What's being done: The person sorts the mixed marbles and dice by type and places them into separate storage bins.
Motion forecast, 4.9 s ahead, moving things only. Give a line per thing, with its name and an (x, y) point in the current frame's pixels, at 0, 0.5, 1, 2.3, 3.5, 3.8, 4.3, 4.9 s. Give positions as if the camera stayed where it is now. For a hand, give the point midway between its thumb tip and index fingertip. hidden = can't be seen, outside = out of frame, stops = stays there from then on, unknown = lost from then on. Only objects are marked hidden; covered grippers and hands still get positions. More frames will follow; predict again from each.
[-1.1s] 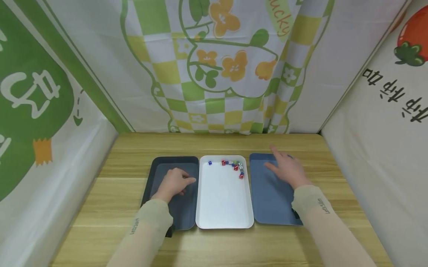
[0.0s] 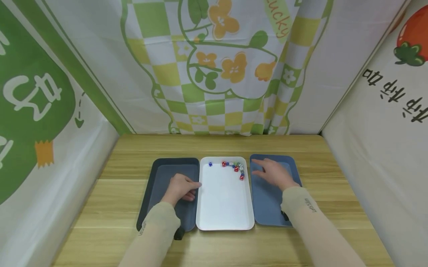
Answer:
red die: (242, 177) (242, 177) (242, 177) (241, 179) (240, 174) (244, 169) (256, 162) (262, 161)
right hand: (246, 166) (240, 172) (237, 173) (235, 178) (234, 175) (238, 169) (249, 163) (255, 162)

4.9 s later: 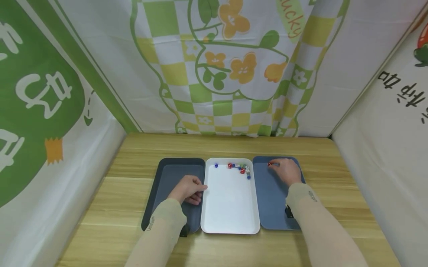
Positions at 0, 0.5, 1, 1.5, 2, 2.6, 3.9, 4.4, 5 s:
right hand: (262, 165) (261, 166) (257, 168) (257, 170) (258, 167) (250, 164) (237, 173) stops

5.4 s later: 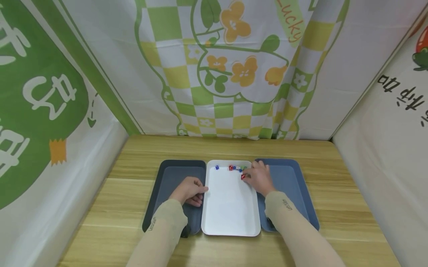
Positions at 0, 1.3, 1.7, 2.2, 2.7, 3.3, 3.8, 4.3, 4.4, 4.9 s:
red die: (243, 177) (268, 165) (271, 167) (272, 171) (272, 173) stops
right hand: (236, 176) (261, 165) (264, 167) (265, 171) (265, 173) (264, 174) (264, 174) (264, 172) (263, 171) (260, 165)

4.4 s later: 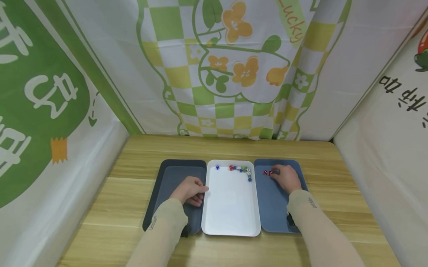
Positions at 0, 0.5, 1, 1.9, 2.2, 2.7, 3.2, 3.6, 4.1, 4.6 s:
right hand: (264, 171) (261, 165) (253, 163) (243, 170) (242, 174) (241, 176) stops

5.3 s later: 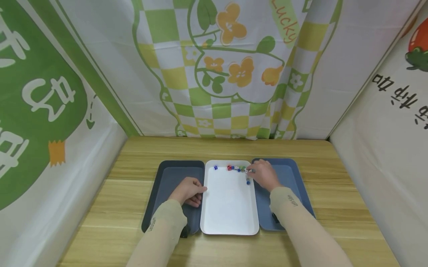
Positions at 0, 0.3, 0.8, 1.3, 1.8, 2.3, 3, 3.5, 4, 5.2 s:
white die: (248, 172) (252, 170) (257, 166) (266, 166) (272, 167) (274, 170) (274, 173) (274, 173) (274, 174) hidden
right hand: (241, 172) (245, 169) (250, 166) (260, 166) (265, 167) (266, 170) (266, 173) (267, 174) (266, 172) (262, 167)

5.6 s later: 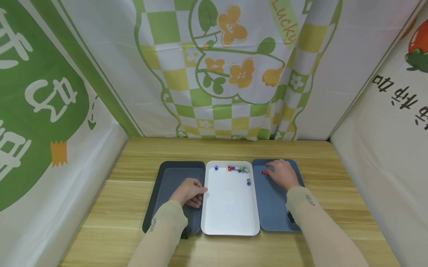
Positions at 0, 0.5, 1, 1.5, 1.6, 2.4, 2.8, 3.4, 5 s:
right hand: (258, 167) (255, 168) (251, 169) (246, 169) (246, 169) (242, 170) (240, 172) (240, 172) (239, 175)

